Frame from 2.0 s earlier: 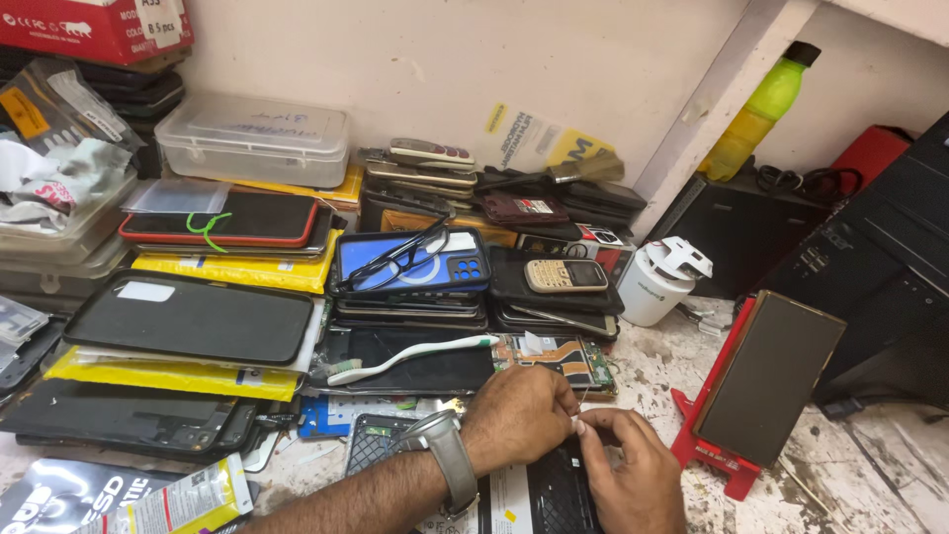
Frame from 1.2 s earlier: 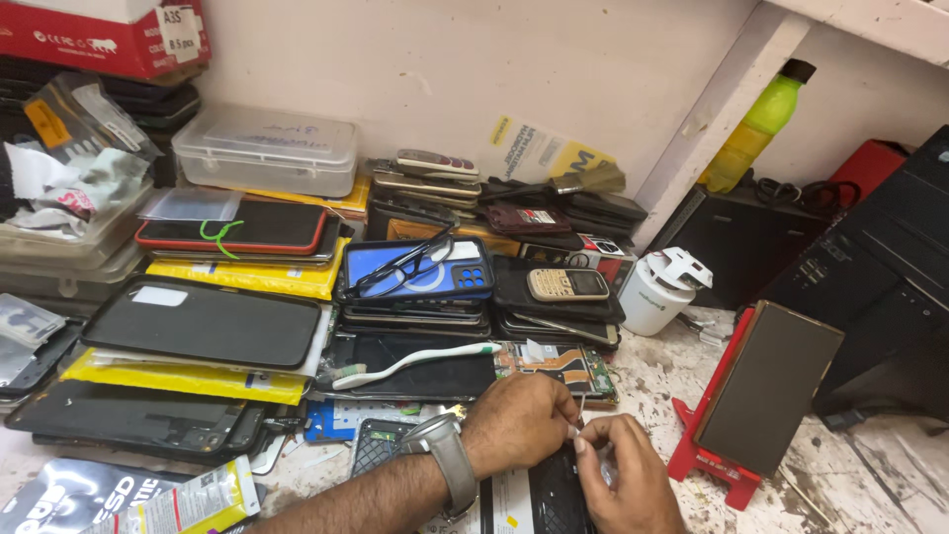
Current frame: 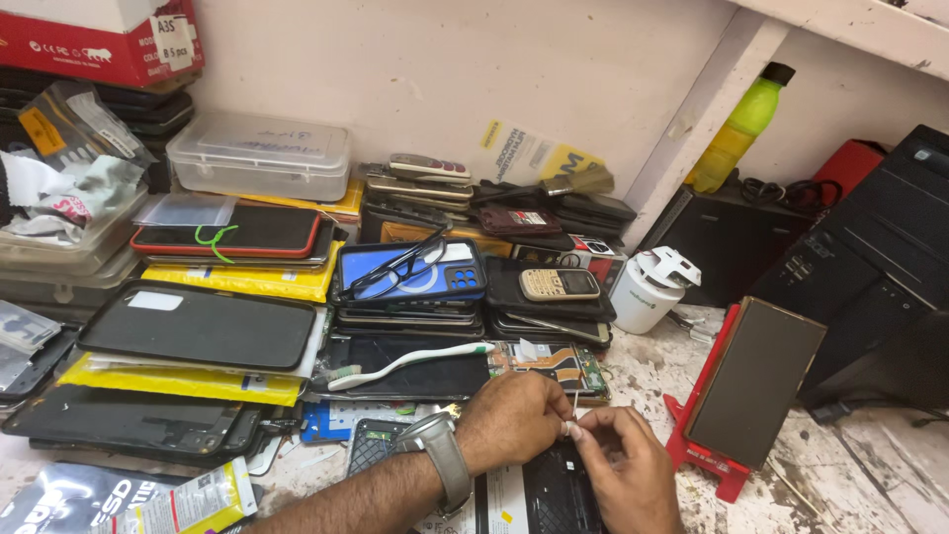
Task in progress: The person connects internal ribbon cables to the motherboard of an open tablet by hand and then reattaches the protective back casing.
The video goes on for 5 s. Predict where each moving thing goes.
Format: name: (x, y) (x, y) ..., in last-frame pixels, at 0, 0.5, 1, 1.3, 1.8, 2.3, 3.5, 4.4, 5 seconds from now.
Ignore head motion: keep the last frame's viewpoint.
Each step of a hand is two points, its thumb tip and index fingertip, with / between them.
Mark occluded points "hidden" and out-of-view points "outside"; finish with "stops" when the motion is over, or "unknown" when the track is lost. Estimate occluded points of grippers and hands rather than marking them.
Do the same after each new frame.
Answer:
small white paper scrap: (569, 429) (586, 445) (637, 436) (579, 431) (582, 414) hidden (584, 424) (579, 420) (615, 430)
left hand: (564, 428)/(563, 420) (562, 425)/(565, 423) (560, 424)/(566, 422) (568, 420)/(570, 419) (580, 392)/(572, 403) (562, 378)/(555, 386) (582, 400)/(571, 409) (580, 395)/(575, 413) (576, 381)/(563, 403)
right hand: (577, 432)/(583, 425) (597, 448)/(600, 442) (626, 468)/(630, 462) (598, 455)/(601, 437) (587, 424)/(597, 403) (591, 433)/(597, 407) (586, 431)/(593, 412) (585, 431)/(589, 414) (609, 461)/(612, 451)

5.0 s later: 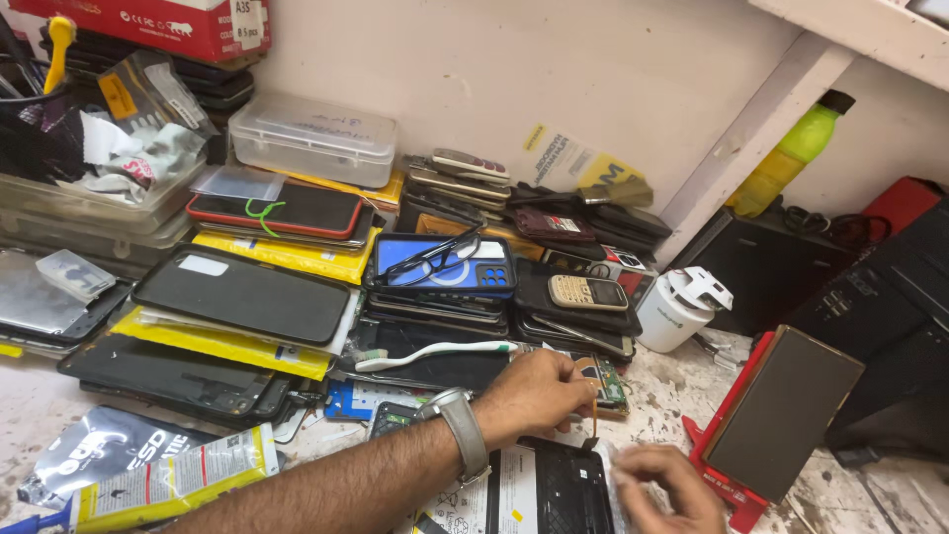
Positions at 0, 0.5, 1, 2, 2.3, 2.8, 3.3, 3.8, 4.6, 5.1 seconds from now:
small white paper scrap: (631, 439) (653, 448) (640, 443) stops
orange ribbon cable: hidden hidden (383, 524) (383, 524) (383, 524) (383, 524) (383, 524) (383, 524) (383, 501) (375, 512)
left hand: (598, 386)/(582, 406) (594, 351)/(581, 357) (290, 517)/(301, 484) outside/(362, 517) outside/(369, 519) outside/(372, 513) outside/(393, 518) outside/(383, 480) (351, 524)/(361, 489) (343, 519)/(348, 500)
right hand: (622, 471)/(626, 461) (663, 463)/(675, 451) unknown

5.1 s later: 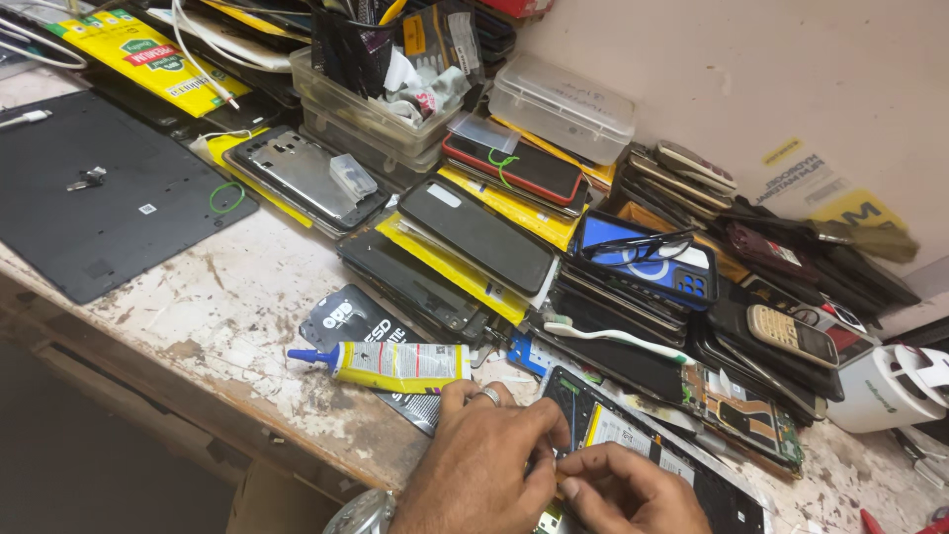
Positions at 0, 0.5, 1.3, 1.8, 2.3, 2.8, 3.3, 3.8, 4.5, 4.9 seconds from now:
left hand: (545, 466)/(551, 451) (534, 469)/(542, 444) (543, 495)/(545, 476) (542, 490)/(537, 480) (530, 497)/(531, 479) (527, 498)/(534, 475) (529, 495)/(527, 465) (529, 491)/(525, 461) (533, 498)/(525, 459) (533, 501)/(524, 463)
right hand: (570, 485)/(569, 465) (576, 481)/(581, 468) (580, 484)/(566, 463) (584, 481)/(568, 469) (591, 483)/(574, 477) (587, 485)/(569, 475) (584, 486)/(569, 479) (565, 474)/(558, 454) (564, 468)/(575, 452) (556, 471)/(561, 453)

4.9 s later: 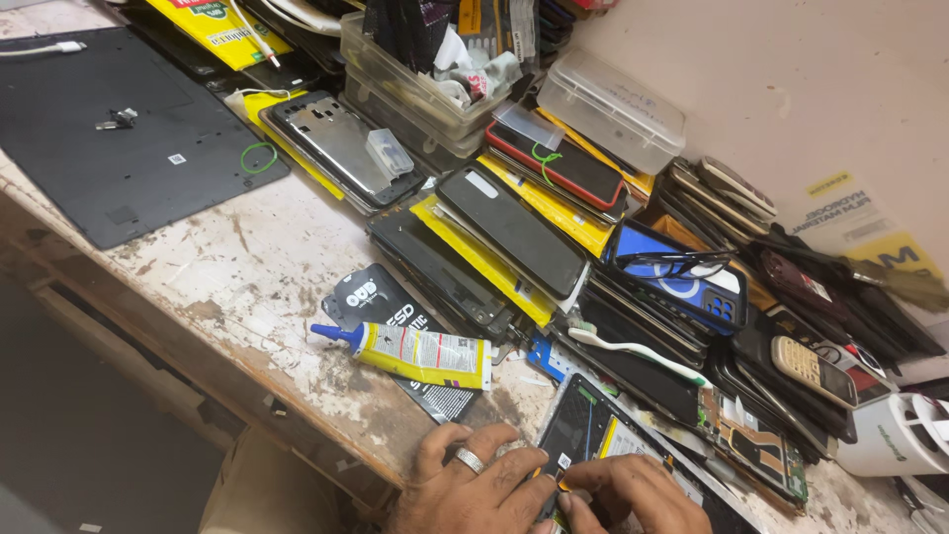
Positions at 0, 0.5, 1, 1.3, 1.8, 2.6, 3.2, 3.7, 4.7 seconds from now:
left hand: (547, 522)/(542, 481) (547, 523)/(542, 480) (550, 519)/(543, 477) (549, 521)/(542, 480) (551, 520)/(544, 482) (548, 522)/(547, 491) (544, 524)/(548, 500) (544, 530)/(546, 482) (546, 524)/(544, 483)
right hand: (569, 492)/(577, 474) (571, 490)/(577, 482) (578, 496)/(581, 487) (581, 501)/(582, 491) (581, 505)/(577, 489) (585, 495)/(596, 487) (575, 485)/(592, 480) (569, 490)/(586, 486) outside/(573, 503)

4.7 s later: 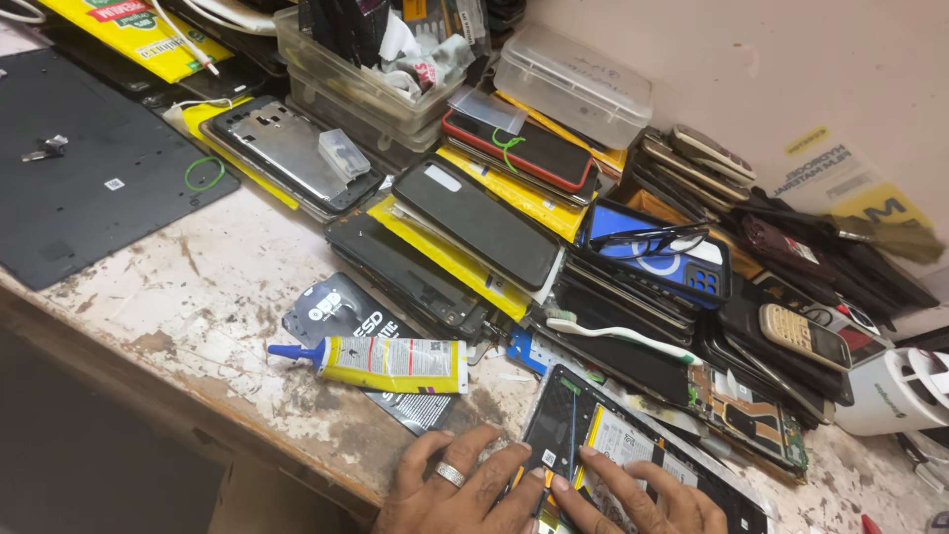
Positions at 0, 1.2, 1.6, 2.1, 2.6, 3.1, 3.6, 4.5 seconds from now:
orange ribbon cable: (547, 478) (548, 478) (546, 480) (547, 479) (547, 484) (551, 483) (548, 487) (552, 497)
left hand: (532, 513)/(527, 471) (529, 517)/(533, 481) (526, 520)/(536, 482) (521, 522)/(533, 485) (522, 522)/(540, 488) (524, 530)/(548, 486) outside/(525, 491) (511, 531)/(527, 485)

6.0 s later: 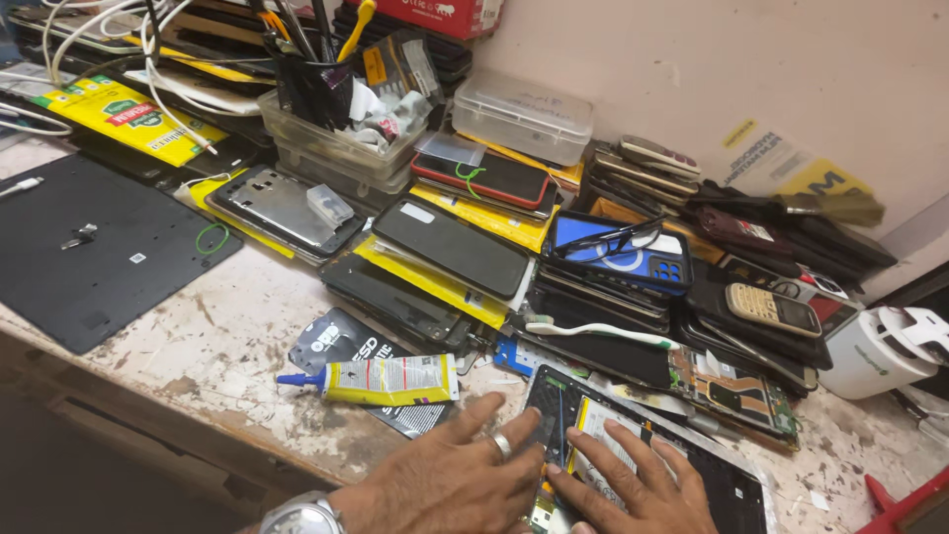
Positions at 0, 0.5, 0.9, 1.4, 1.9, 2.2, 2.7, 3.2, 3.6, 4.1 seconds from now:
black ribbon cable: hidden (580, 493) (578, 493) (583, 492) (598, 498) (600, 497) (590, 495) (574, 480) (559, 468) (570, 474)
left hand: (515, 519)/(520, 483) (528, 527)/(527, 467) (531, 528)/(533, 463) (504, 510)/(506, 468) (506, 520)/(520, 486) (525, 519)/(542, 481) (520, 511)/(534, 475) (546, 486)/(533, 472) (540, 470)/(529, 459) (519, 448)/(515, 438)
right hand: (572, 525)/(558, 471) (624, 519)/(616, 476) (603, 506)/(595, 477) (582, 477)/(582, 458) (604, 481)/(606, 475) (616, 481)/(612, 475) (599, 485)/(602, 468) (569, 478)/(572, 458) (588, 456)/(583, 432) (580, 459)/(597, 442)

